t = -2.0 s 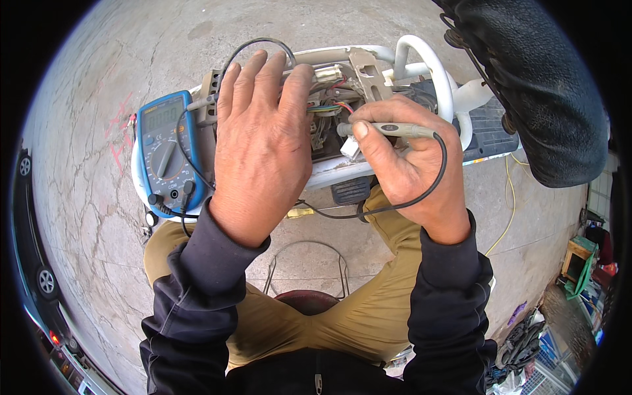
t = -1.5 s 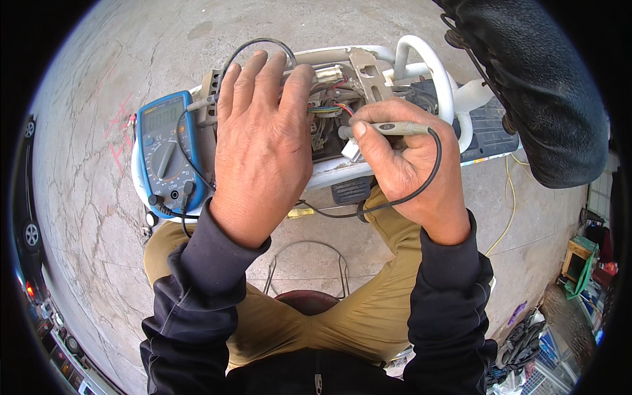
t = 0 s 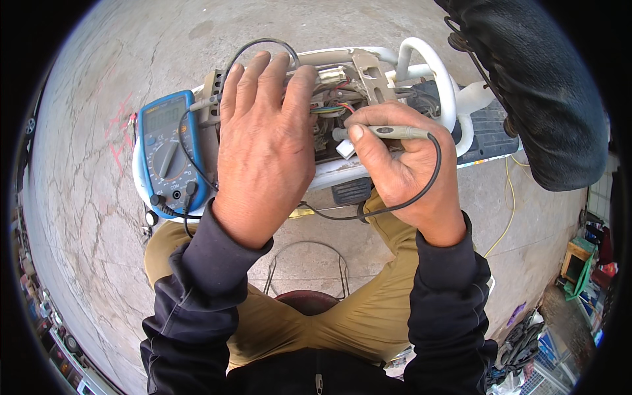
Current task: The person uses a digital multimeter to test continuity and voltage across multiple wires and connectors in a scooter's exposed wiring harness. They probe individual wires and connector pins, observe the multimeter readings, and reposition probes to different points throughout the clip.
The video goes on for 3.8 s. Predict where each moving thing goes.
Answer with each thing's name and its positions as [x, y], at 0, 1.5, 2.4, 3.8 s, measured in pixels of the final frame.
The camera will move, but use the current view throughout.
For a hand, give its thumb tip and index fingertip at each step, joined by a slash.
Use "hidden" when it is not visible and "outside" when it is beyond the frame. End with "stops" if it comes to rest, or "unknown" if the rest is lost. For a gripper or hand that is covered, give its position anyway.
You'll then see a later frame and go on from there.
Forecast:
left hand: [297, 114]/[309, 65] [299, 115]/[309, 67] [306, 110]/[310, 72] [301, 214]/[308, 171]

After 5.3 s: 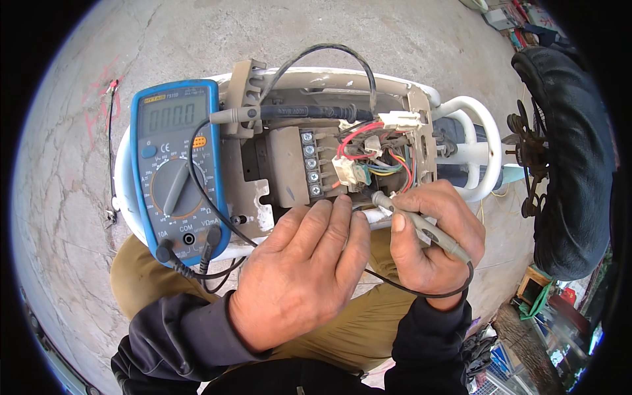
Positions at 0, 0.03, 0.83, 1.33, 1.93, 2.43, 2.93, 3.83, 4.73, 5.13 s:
grey multimeter test probe: [423, 227] [423, 226] [427, 217] [424, 216] [426, 210] [425, 207] [411, 217] [401, 234] [405, 225] [416, 232]
left hand: [337, 264]/[354, 214] [336, 265]/[355, 214] [338, 255]/[352, 210] [331, 249]/[351, 207] [334, 253]/[352, 206] [335, 251]/[352, 207] [340, 249]/[356, 206] stops
right hand: [398, 214]/[402, 200] [397, 214]/[402, 200] [397, 208]/[401, 193] [398, 204]/[399, 193] [396, 202]/[399, 189] [392, 204]/[395, 191] [383, 212]/[388, 192] [378, 224]/[381, 199] [380, 215]/[385, 195] [384, 221]/[393, 200]

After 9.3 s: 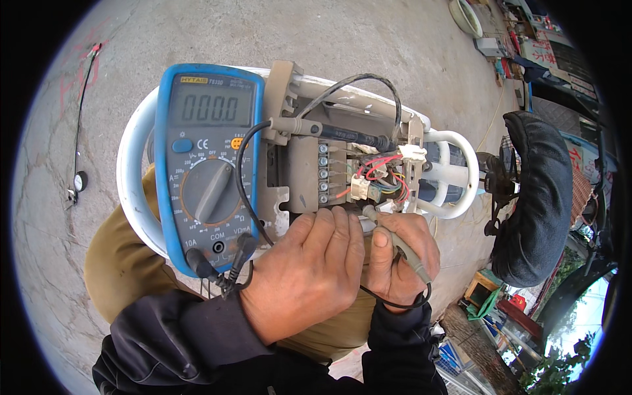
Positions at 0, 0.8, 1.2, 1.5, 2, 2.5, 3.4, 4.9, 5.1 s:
grey multimeter test probe: [399, 246] [397, 249] [401, 239] [394, 243] [389, 238] [386, 238] [397, 249] [407, 241] [405, 240]
left hand: [335, 260]/[347, 217] [335, 259]/[349, 216] [340, 256]/[350, 219] [341, 258]/[349, 222] [338, 256]/[344, 227] [337, 256]/[346, 225] [339, 261]/[349, 221] [325, 245]/[346, 210] [323, 246]/[346, 210]
right hand: [369, 230]/[380, 214] [374, 237]/[385, 218] [376, 228]/[379, 214] [371, 234]/[375, 216] [368, 233]/[371, 207] [368, 237]/[371, 209] [364, 230]/[379, 214] [383, 222]/[387, 208] [383, 222]/[386, 209]

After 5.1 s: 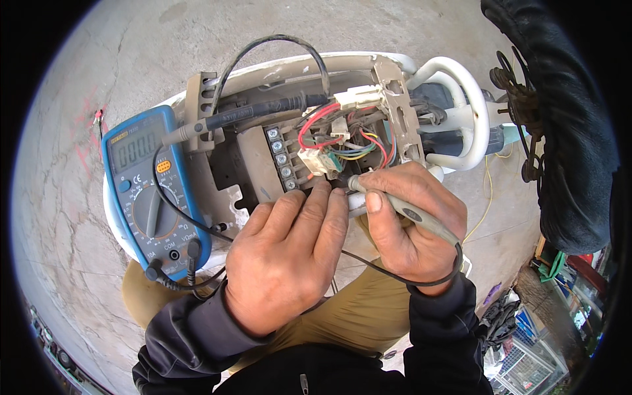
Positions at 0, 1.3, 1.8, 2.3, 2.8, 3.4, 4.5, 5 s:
grey multimeter test probe: [407, 210] [419, 184] [416, 188] [420, 196] [417, 200] [407, 216] [403, 205] [401, 208]
right hand: [373, 193]/[370, 177] [381, 183]/[373, 164] [375, 184]/[373, 168] [378, 185]/[378, 172] [375, 187]/[377, 174] [364, 197]/[370, 182] [367, 190]/[365, 173] [363, 191]/[366, 175]

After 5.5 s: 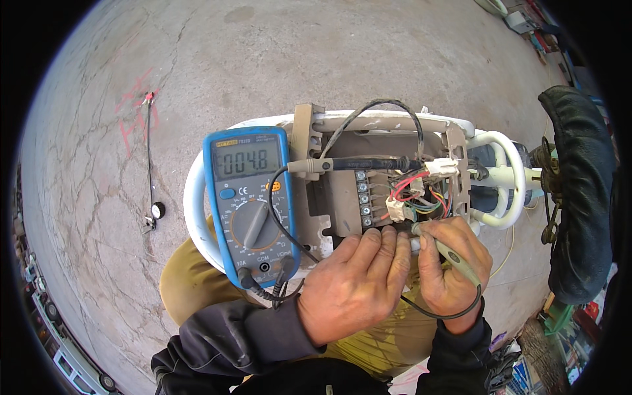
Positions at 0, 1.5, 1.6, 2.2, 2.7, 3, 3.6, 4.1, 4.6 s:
grey multimeter test probe: [447, 253] [450, 254] [451, 253] [450, 231] [447, 241] [450, 241] [463, 237] [464, 233] [459, 232]
left hand: [381, 272]/[400, 234] [381, 271]/[396, 232] [380, 270]/[396, 231] [378, 254]/[395, 223] [375, 253]/[390, 229] [375, 257]/[390, 231] [378, 258]/[392, 228] [372, 258]/[389, 228] [380, 256]/[391, 230]
right hand: [421, 236]/[429, 226] [420, 237]/[427, 225] [420, 236]/[428, 224] [425, 221]/[424, 213] [425, 229]/[424, 221] [428, 229]/[426, 217] [434, 224]/[434, 215] [438, 219]/[433, 208] [435, 221]/[427, 208]

